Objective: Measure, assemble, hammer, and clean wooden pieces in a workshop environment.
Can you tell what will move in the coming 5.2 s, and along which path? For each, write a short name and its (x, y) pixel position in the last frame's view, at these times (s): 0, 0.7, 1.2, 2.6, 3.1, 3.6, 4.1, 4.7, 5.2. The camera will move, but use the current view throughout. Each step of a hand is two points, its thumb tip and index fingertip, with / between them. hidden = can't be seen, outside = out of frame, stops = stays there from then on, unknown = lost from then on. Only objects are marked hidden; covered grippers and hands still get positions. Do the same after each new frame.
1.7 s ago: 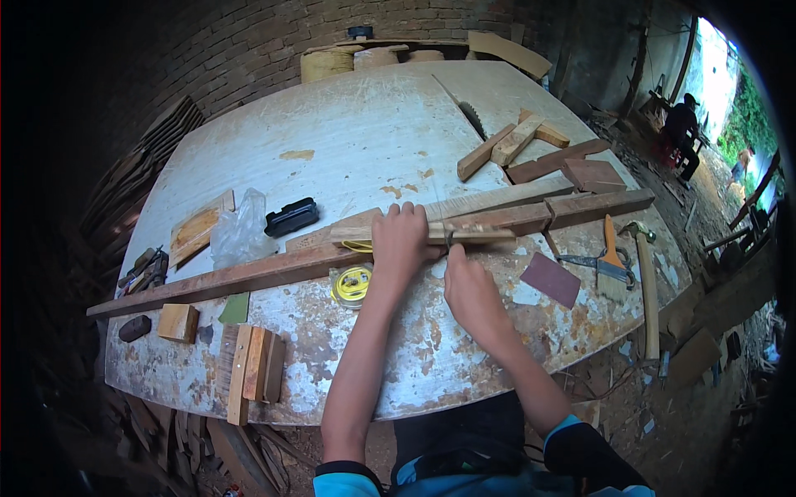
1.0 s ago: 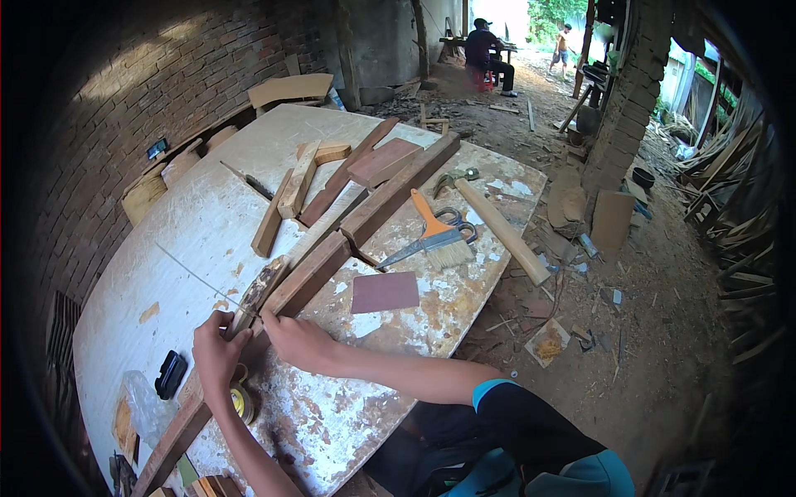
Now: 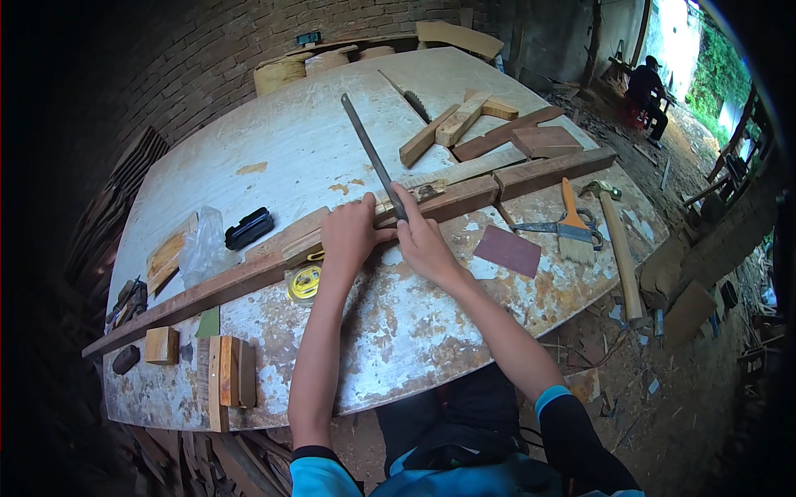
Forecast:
thin hand saw with black handle: (381, 171) (396, 222) (389, 202) (368, 173) (378, 174) (376, 177) (399, 205) (409, 234) (406, 217)
left hand: (392, 232)/(365, 217) (396, 232)/(370, 215) (383, 226)/(363, 211) (392, 226)/(374, 208) (397, 225)/(377, 210) (397, 226)/(372, 207) (401, 229)/(370, 208) (382, 207)/(373, 204) (388, 205)/(378, 203)
right hand: (403, 222)/(400, 183) (429, 292)/(415, 235) (428, 266)/(411, 217) (402, 226)/(391, 192) (411, 221)/(418, 204) (412, 234)/(416, 227) (438, 256)/(440, 248) (451, 303)/(438, 249) (447, 282)/(431, 226)

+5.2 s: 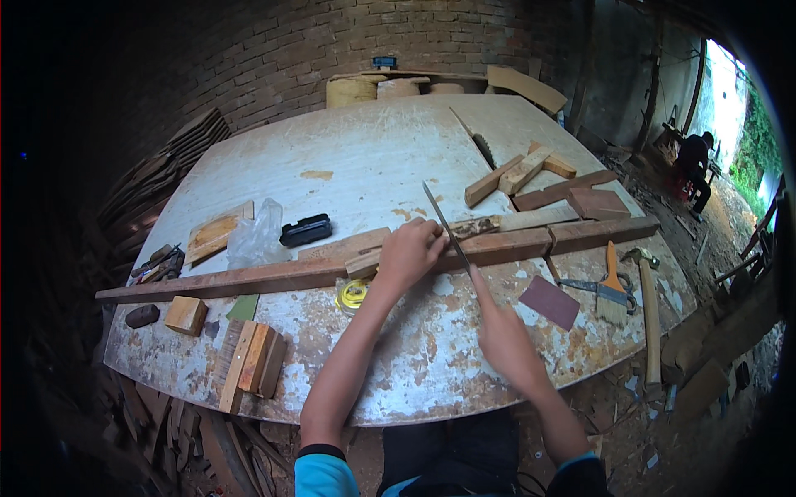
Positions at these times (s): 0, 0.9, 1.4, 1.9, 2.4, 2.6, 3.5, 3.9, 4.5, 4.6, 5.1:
thin hand saw with black handle: (461, 253) (454, 245) (437, 218) (448, 232) (438, 217) (437, 218) (461, 218) (462, 220) (466, 269) (478, 250) (468, 262)
pale wooden stick with tapered bark end: (423, 244) (418, 242) (419, 244) (426, 248) (418, 239) (417, 239) (439, 239) (440, 241) (423, 238) (433, 237) (423, 241)
left hand: (446, 239)/(437, 235) (442, 238)/(431, 230) (442, 239)/(435, 238) (448, 246)/(442, 239) (446, 265)/(423, 229) (444, 271)/(417, 234) (458, 264)/(439, 234) (459, 266)/(440, 235) (446, 263)/(423, 236) (454, 262)/(430, 236) (443, 261)/(424, 237)
right hand: (487, 321)/(482, 266) (478, 295)/(471, 249) (472, 290)/(466, 241) (472, 306)/(469, 252) (463, 283)/(456, 235) (460, 283)/(456, 234) (475, 274)/(475, 228) (474, 271)/(477, 229) (480, 332)/(485, 285) (485, 312)/(492, 266) (479, 321)/(481, 276)

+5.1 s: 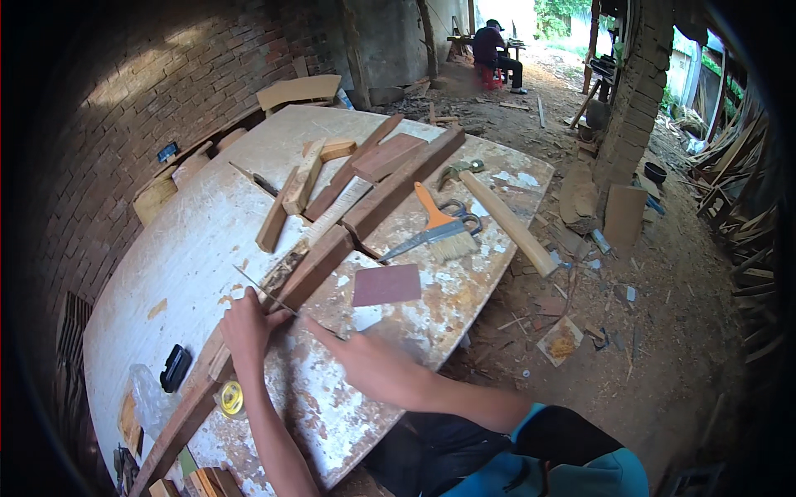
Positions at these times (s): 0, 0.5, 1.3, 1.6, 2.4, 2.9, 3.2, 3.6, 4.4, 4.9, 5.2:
thin hand saw with black handle: (287, 308) (264, 280) (275, 282) (279, 296) (339, 323) (270, 274) (383, 354) (314, 289) (300, 276) (294, 292) (296, 299)
pale wooden stick with tapered bark end: (255, 308) (264, 302) (268, 297) (268, 306) (266, 302) (273, 301) (266, 302) stops
left hand: (283, 313)/(253, 304) (295, 298)/(264, 292) (301, 301)/(266, 293) (303, 304)/(268, 300) (303, 301)/(267, 297) (302, 306)/(269, 301) (301, 300)/(266, 297) (297, 304)/(263, 300) (300, 305)/(263, 305) stops
right hand: (334, 349)/(308, 311) (328, 322)/(292, 283) (329, 321)/(298, 286) (331, 331)/(302, 298) (400, 359)/(390, 334) (311, 311)/(321, 310) (447, 381)/(456, 381) (361, 320)/(361, 318) (349, 323)/(355, 321) (346, 331)/(356, 329) (350, 340)/(359, 337)

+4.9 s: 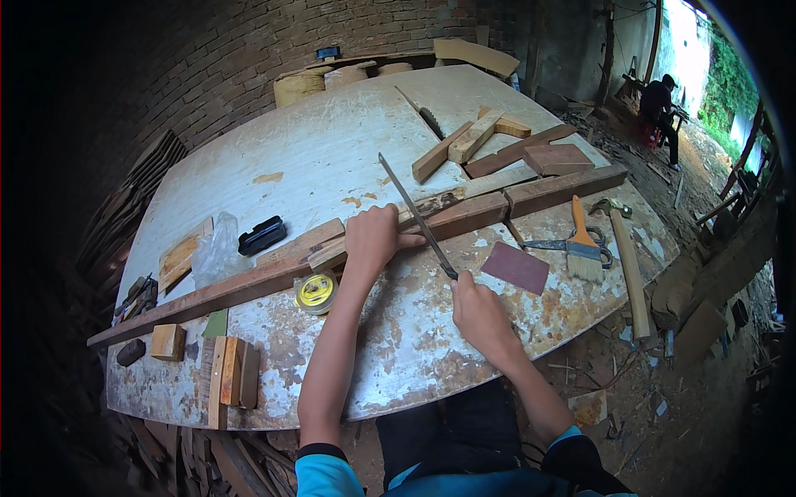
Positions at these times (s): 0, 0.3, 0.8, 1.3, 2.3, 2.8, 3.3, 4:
thin hand saw with black handle: (427, 231) (426, 238) (429, 252) (455, 286) (420, 251) (422, 253) (407, 200) (405, 205)
left hand: (422, 245)/(386, 229) (420, 246)/(388, 230) (418, 245)/(388, 229) (399, 226)/(386, 221) (420, 248)/(384, 228) (418, 245)/(387, 227) stops
right hand: (455, 289)/(463, 293) (455, 300)/(462, 301) (462, 311)/(468, 306) (493, 350)/(501, 353) (449, 323)/(454, 309) (452, 305)/(452, 295) (433, 257)/(440, 258) (432, 266)/(437, 261)

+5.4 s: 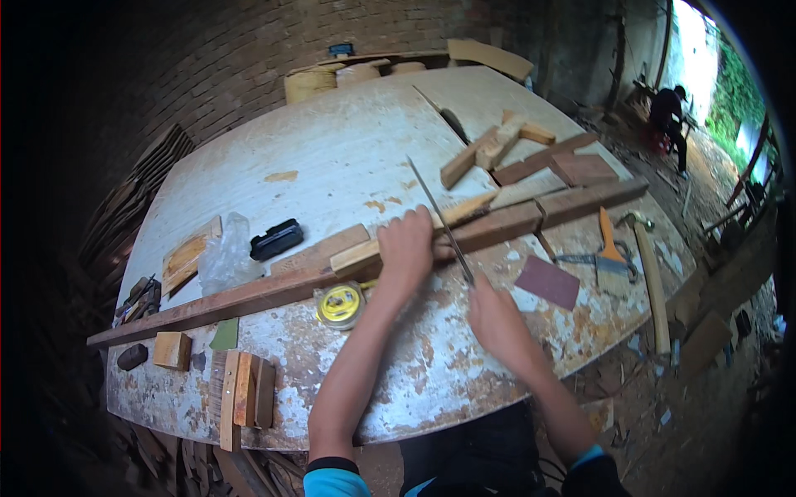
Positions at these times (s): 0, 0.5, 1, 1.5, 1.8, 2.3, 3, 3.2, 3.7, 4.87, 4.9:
thin hand saw with black handle: (450, 236) (436, 201) (457, 245) (440, 207) (440, 200) (454, 247) (449, 245) (437, 200) (476, 289) (440, 209) (441, 209)
right hand: (474, 290)/(476, 287) (458, 265)/(462, 264) (474, 288)/(479, 285) (461, 268)/(467, 270) (466, 263)/(471, 269) (472, 302)/(476, 304) (474, 303)/(478, 307) (462, 264)/(466, 267) (499, 364)/(503, 343) (460, 278)/(464, 234) (457, 276)/(465, 234)

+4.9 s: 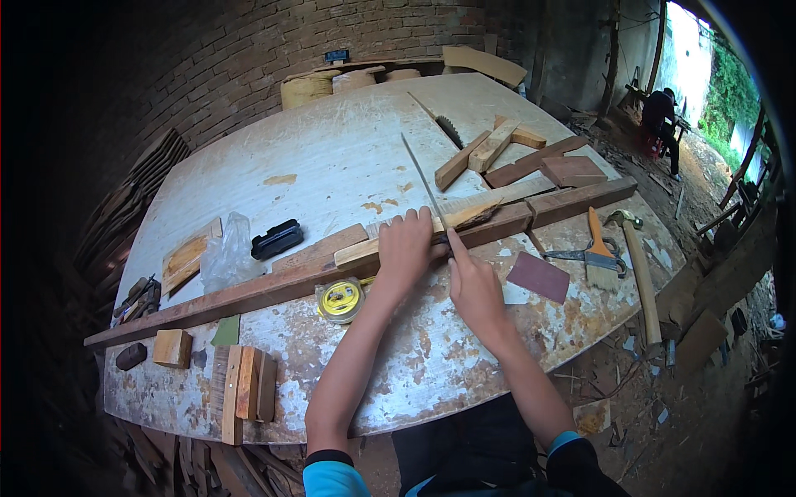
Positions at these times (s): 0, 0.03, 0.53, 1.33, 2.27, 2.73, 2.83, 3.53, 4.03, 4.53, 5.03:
thin hand saw with black handle: (435, 205) (437, 205) (439, 211) (417, 177) (413, 182) (412, 180) (412, 175) (412, 207) (416, 209) (419, 194) (426, 182)
pale wooden stick with tapered bark end: (418, 232) (419, 232) (421, 225) (434, 237) (437, 235) (446, 227) (444, 230) (462, 277) (433, 259) (432, 235) (442, 230)
left hand: (434, 246)/(421, 225) (436, 247)/(422, 223) (434, 210)/(416, 188) (463, 218)/(447, 219) (463, 197)/(461, 210) (477, 254)/(471, 210) (473, 260)/(475, 211) (464, 321)/(498, 279) (445, 305)/(473, 269) (448, 261)/(442, 241) (479, 251)/(447, 230)
right hand: (455, 271)/(458, 228) (452, 269)/(459, 228) (455, 247)/(451, 261) (477, 244)/(480, 239) (495, 240)/(493, 216) (486, 251)/(491, 239) (480, 259)/(490, 248) (507, 335)/(418, 370) (464, 303)/(471, 343) (445, 263)/(454, 270) (470, 253)/(479, 252)

